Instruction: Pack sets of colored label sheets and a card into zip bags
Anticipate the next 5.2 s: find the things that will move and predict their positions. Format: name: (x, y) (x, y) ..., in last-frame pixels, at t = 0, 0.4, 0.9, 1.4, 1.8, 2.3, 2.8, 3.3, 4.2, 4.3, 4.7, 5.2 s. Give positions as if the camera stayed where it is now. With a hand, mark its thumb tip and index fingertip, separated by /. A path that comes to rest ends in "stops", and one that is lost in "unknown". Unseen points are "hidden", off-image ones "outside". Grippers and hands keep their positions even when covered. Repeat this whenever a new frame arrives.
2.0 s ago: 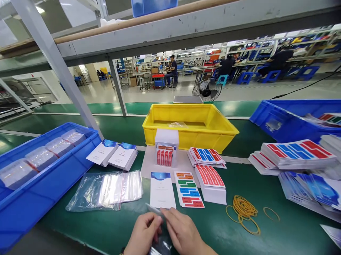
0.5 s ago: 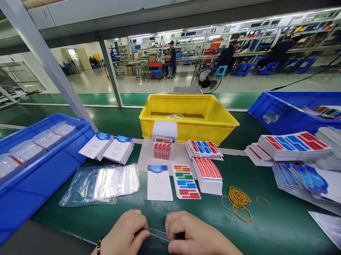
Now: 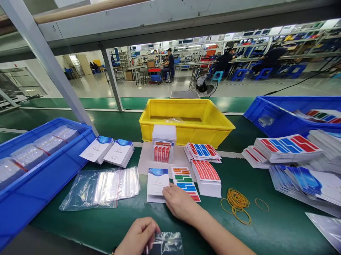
clear zip bag: (166, 244) (206, 223) (206, 223) (206, 223) (206, 223) (206, 223) (206, 223) (196, 227) (179, 232) (178, 229) (176, 233) (176, 234)
white and blue card: (158, 182) (158, 228) (170, 228) (177, 225) (188, 203) (191, 207) (162, 228) (191, 223) (188, 212) (189, 221) hidden hidden
multicolored label sheet: (185, 182) (185, 182) (186, 172) (182, 196) (178, 221) (178, 222) (172, 236) (173, 197) (176, 183) (173, 191) (176, 222) (175, 222)
red label sheet: (206, 171) (206, 171) (206, 171) (206, 171) (206, 171) (203, 169) (173, 209) (175, 223) (175, 205) (174, 217) (176, 243) (175, 243)
left hand: (156, 220)/(158, 234) (156, 220)/(164, 219) (162, 216)/(171, 228) (169, 203)/(180, 214) (171, 203)/(179, 212) (169, 204)/(181, 211) (163, 199)/(173, 207) (172, 213)/(178, 215) (173, 212)/(173, 219) (172, 210)/(171, 217) (170, 209)/(167, 205) (170, 212)/(168, 218)
right hand: (168, 200)/(162, 197) (185, 207)/(173, 198) (198, 182)/(192, 183) unknown

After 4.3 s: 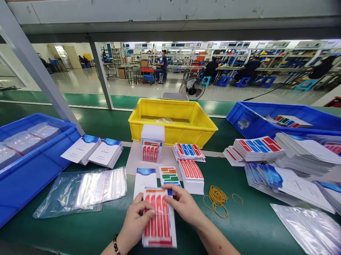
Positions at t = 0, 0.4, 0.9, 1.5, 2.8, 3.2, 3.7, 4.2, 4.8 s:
clear zip bag: (159, 230) (157, 235) (157, 236) stops
multicolored label sheet: (156, 191) (157, 223) (158, 224) hidden hidden hidden hidden hidden hidden
red label sheet: (157, 217) (157, 243) stops
clear zip bag: hidden hidden hidden (103, 186) (140, 219) (141, 219) (143, 221) (144, 224) (145, 241)
left hand: (156, 210)/(156, 216) (154, 209)/(152, 205) (155, 212)/(153, 218) (111, 188)/(110, 192) (153, 208)/(148, 223) (153, 206)/(150, 221) (153, 208)/(149, 223) (143, 201)/(143, 210) (139, 231)/(136, 245)
right hand: (163, 196)/(161, 191) (164, 214)/(158, 211) (160, 212)/(160, 216) (162, 206)/(161, 207) (155, 209)/(156, 220) (155, 215)/(153, 221) (156, 208)/(159, 221) (156, 214)/(150, 213) (153, 203)/(146, 195)

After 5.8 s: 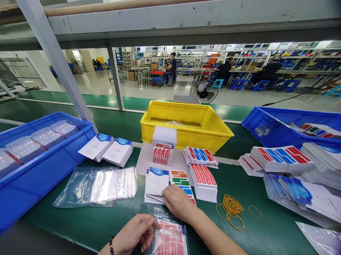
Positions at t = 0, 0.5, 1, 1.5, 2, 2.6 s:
clear zip bag: (163, 237) (162, 239) (157, 241) (179, 240) (204, 239) (204, 239)
white and blue card: (157, 183) (160, 193) (157, 198) (151, 223) (177, 227) (174, 222)
multicolored label sheet: (182, 182) (182, 182) (182, 182) (182, 182) (181, 187) (189, 185)
left hand: (155, 216)/(159, 230) (154, 215)/(158, 218) (153, 221)/(148, 232) (147, 209)/(159, 219) (176, 229)/(185, 230) (166, 206)/(176, 219)
right hand: (166, 194)/(165, 200) (176, 193)/(172, 196) (170, 224)/(159, 203) (169, 228)/(164, 223) (182, 175)/(180, 172) (196, 169)/(192, 173)

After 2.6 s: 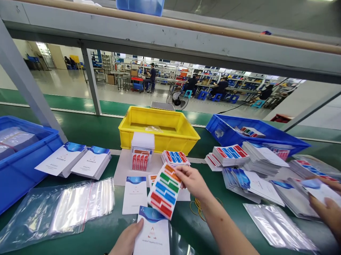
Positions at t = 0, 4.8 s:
right hand: (172, 173)/(169, 177) (182, 194)/(179, 192)

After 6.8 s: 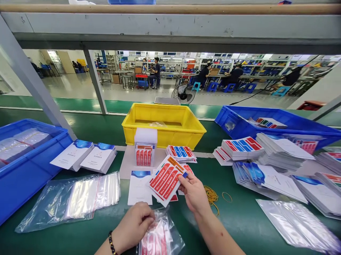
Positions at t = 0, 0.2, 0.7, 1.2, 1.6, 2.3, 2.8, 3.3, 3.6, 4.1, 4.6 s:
clear zip bag: (163, 230) (160, 230) (155, 234) (153, 233) (153, 231) (145, 237) (145, 247) stops
white and blue card: (184, 175) (177, 179) (177, 180) hidden hidden hidden hidden hidden hidden hidden hidden
multicolored label sheet: (176, 165) (167, 171) (167, 173) (154, 219) (155, 220) (154, 229) (151, 224) hidden hidden hidden hidden
red label sheet: (166, 181) (160, 190) (162, 193) (155, 244) (157, 244) (153, 248) (151, 251) stops
clear zip bag: hidden hidden hidden hidden hidden hidden (95, 193) (132, 222) (134, 242) (135, 229) (137, 225)
left hand: (152, 218)/(155, 224) (155, 215)/(157, 224) (154, 213)/(153, 220) (151, 204)/(151, 210) (154, 207)/(147, 213) (152, 217)/(150, 223) (99, 195)/(98, 201) (137, 216)/(130, 233) (145, 209)/(144, 224) (148, 213)/(143, 228) (147, 210)/(143, 224)
right hand: (177, 176)/(176, 172) (171, 179)/(171, 176) (170, 182)/(169, 179) (157, 207)/(159, 215) (160, 212)/(154, 204) (153, 215)/(155, 221) (155, 203)/(155, 208) (143, 210)/(141, 201) (148, 215)/(140, 208) (150, 212)/(153, 225) (151, 209)/(153, 222)

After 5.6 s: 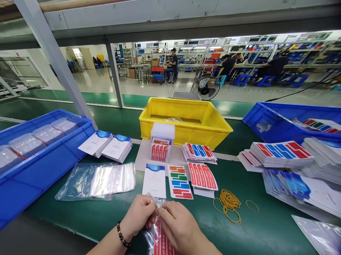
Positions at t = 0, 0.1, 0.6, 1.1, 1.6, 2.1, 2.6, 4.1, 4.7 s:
clear zip bag: (155, 225) (157, 225) (158, 227) (155, 233) (168, 229) (184, 225) stops
white and blue card: (155, 180) (155, 180) (155, 180) (151, 176) (147, 207) (167, 221) (164, 221) (148, 192) (147, 232)
multicolored label sheet: (180, 182) (180, 182) (180, 182) (180, 182) (180, 182) (178, 182) (179, 171) (161, 218) (156, 189)
red label sheet: (202, 176) (202, 176) (202, 176) (202, 176) (202, 176) (202, 176) (202, 176) (198, 175) (158, 209)
left hand: (158, 205)/(153, 217) (156, 201)/(152, 216) (148, 225)/(145, 233) (152, 228)/(147, 236) (143, 201)/(152, 200) (163, 221)/(173, 218) (161, 209)/(170, 215) (157, 198)/(162, 203) (157, 198)/(163, 207)
right hand: (164, 219)/(158, 213) (167, 215)/(159, 214) (165, 208)/(164, 215) (146, 193)/(145, 192) (149, 220)/(151, 222) (178, 173)/(175, 168) (184, 154)/(182, 158) (205, 181)/(198, 175) (156, 231)/(152, 229)

